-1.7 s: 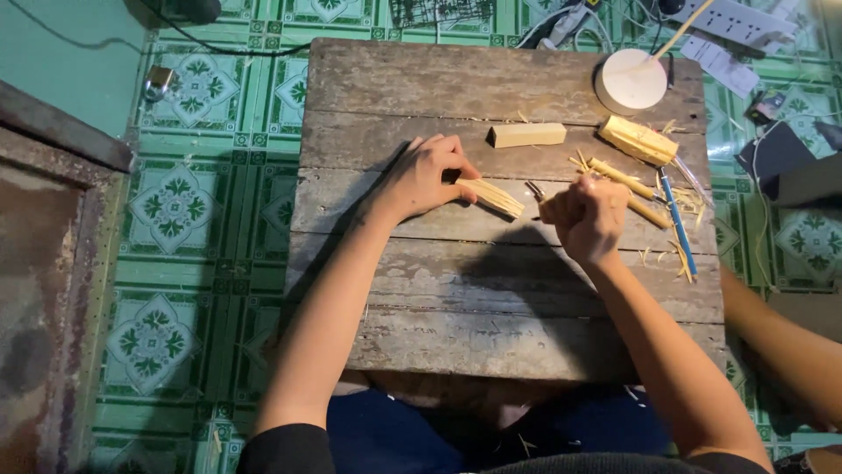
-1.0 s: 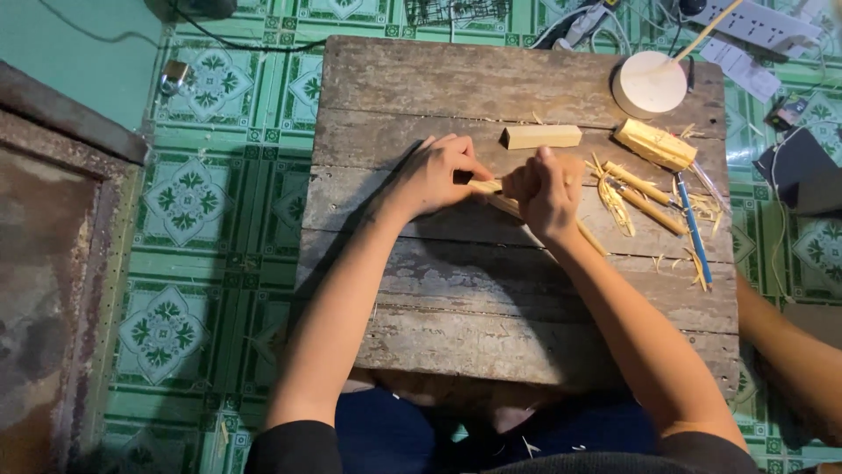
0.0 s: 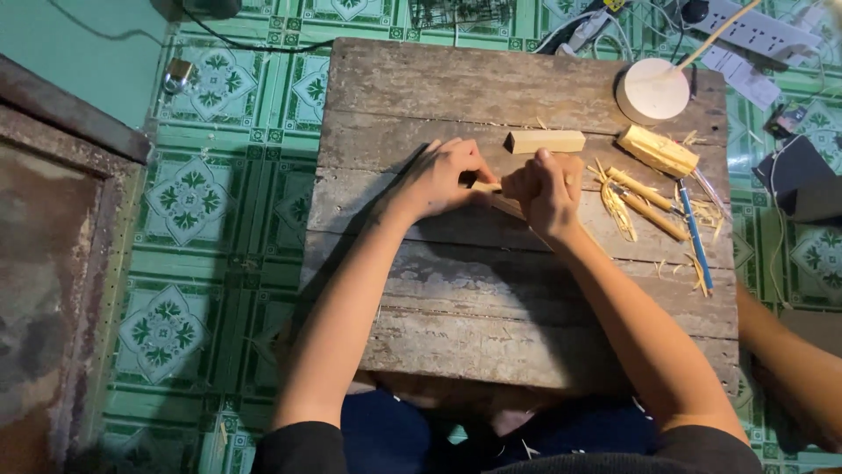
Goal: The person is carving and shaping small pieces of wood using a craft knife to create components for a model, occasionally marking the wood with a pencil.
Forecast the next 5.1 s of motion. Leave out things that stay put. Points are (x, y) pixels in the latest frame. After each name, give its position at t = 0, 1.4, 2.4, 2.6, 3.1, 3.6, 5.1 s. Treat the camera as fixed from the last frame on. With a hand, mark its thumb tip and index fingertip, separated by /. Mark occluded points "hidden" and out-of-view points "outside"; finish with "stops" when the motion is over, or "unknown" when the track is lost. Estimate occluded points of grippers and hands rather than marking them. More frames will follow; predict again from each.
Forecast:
wooden-handled carving knife: hidden hidden hidden hidden hidden (521, 210) (542, 219)
right hand: (539, 146)/(538, 197) (539, 138)/(543, 186) (601, 191)/(596, 230) (651, 188)/(637, 233) (534, 146)/(536, 196) (567, 174)/(566, 215) (591, 199)/(593, 224)

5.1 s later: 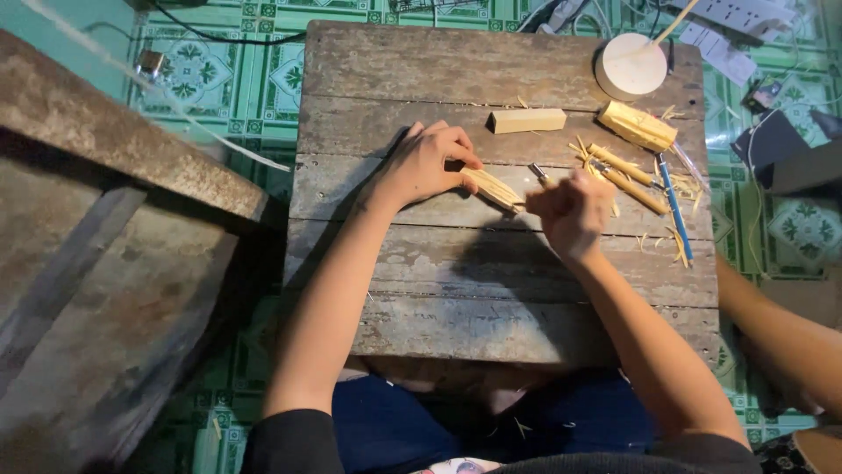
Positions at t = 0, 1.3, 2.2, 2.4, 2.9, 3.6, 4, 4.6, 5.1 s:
grooved wood block: (492, 188) (488, 142) (468, 136) (465, 137) (460, 135) (476, 156) (486, 242) (488, 263) (487, 263)
wooden-handled carving knife: (526, 204) (575, 153) (564, 124) (550, 122) (547, 137) (564, 142) (566, 154) stops
wooden-handled carving gouge: (542, 178) (542, 178) (542, 178) (542, 178) (542, 178) (542, 178) (552, 256) (511, 279) (501, 273)
left hand: (483, 194)/(475, 168) (479, 155)/(471, 131) (462, 155)/(462, 132) (470, 152)/(468, 125) (464, 139)/(480, 132) (481, 149)/(494, 138) (485, 231)/(481, 203) (498, 298)/(467, 236) (475, 276)/(464, 234)
right hand: (573, 182)/(576, 206) (647, 148)/(581, 132) (577, 133)/(571, 111) (561, 141)/(553, 113) (560, 155)/(551, 134) (554, 193)/(568, 184) (548, 265)/(551, 246) (519, 304)/(510, 275) (506, 313)/(513, 269)

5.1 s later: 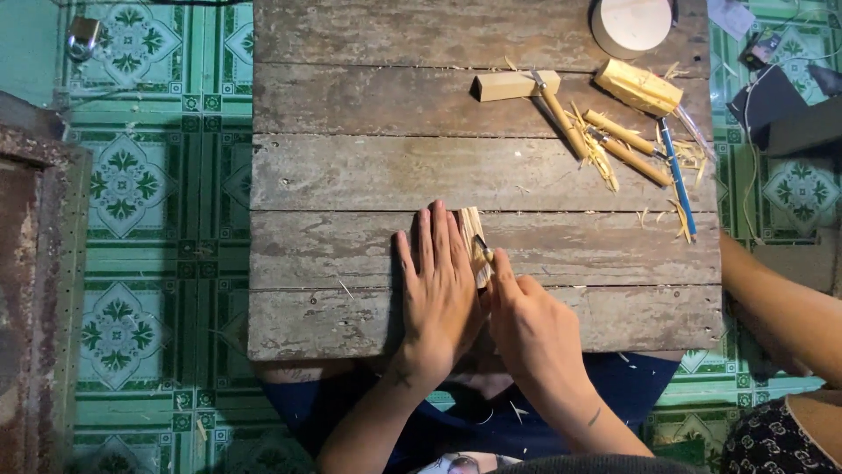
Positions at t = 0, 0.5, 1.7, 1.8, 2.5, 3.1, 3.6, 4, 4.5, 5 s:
wooden-handled carving gouge: (489, 257) (484, 254) (481, 253) (480, 253) (479, 248) (477, 249) (474, 254) (470, 249) (475, 243) (475, 239)
left hand: (461, 258)/(447, 212) (458, 241)/(452, 209) (460, 238)/(452, 205) (469, 236)/(452, 205) (461, 236)/(455, 205) (460, 248)/(456, 211) (460, 252)/(451, 211) (463, 248)/(452, 208) (465, 254)/(454, 211) (479, 262)/(456, 213)
right hand: (495, 298)/(502, 250) (497, 298)/(500, 242) (499, 302)/(504, 243) (500, 298)/(503, 241) (493, 292)/(501, 237) (493, 287)/(491, 231) (481, 274)/(481, 235) (481, 277)/(489, 229) (484, 272)/(495, 221) (477, 281)/(495, 217)

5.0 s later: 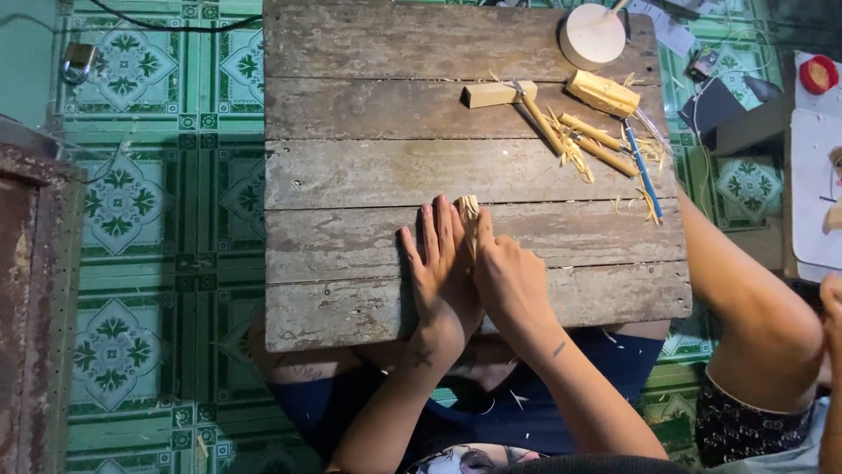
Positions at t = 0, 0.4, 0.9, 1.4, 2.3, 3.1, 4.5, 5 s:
grooved wood block: (468, 219) (464, 214) (476, 231) (476, 235) (480, 225) (475, 222) stops
wooden-handled carving gouge: (475, 221) (472, 208) (519, 219) (552, 233) (495, 179) (474, 178) (511, 184) (540, 241)
left hand: (477, 249)/(454, 205) (479, 255)/(454, 209) (497, 259)/(454, 207) (458, 252)/(449, 226) (480, 202)/(468, 194) (455, 176)/(456, 179) (403, 171)/(390, 205) (503, 251)/(459, 196)
right hand: (475, 270)/(488, 209) (475, 246)/(487, 190) (524, 234)/(521, 204) (549, 243)/(549, 234) (492, 211)/(511, 201) (472, 224)/(490, 204) (517, 196)/(532, 206) (547, 256)/(534, 234)

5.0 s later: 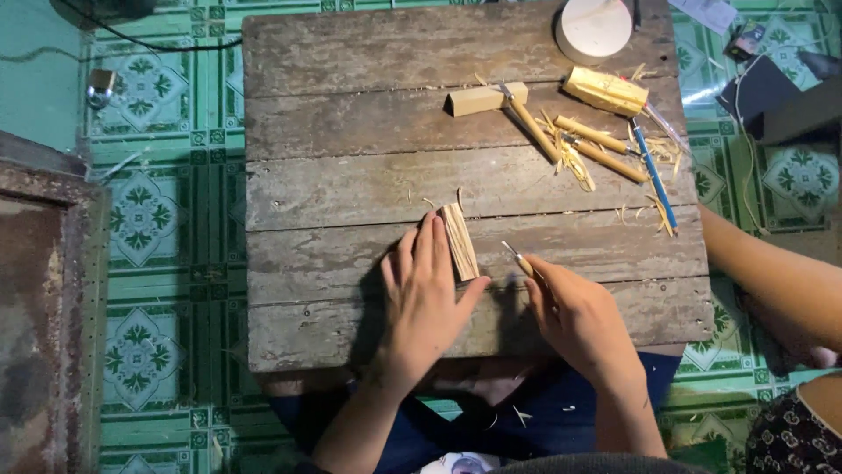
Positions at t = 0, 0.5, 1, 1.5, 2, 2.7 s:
wooden-handled carving gouge: (525, 266) (489, 264) (501, 268) (494, 262) (486, 258) (484, 261)
left hand: (485, 277)/(438, 218) (487, 266)/(443, 219) (473, 267)/(452, 233) (473, 263)/(454, 233) stops
right hand: (532, 283)/(519, 259) (494, 295)/(493, 252) (512, 296)/(507, 257) (507, 286)/(500, 252) (494, 293)/(497, 251) (481, 293)/(495, 254)

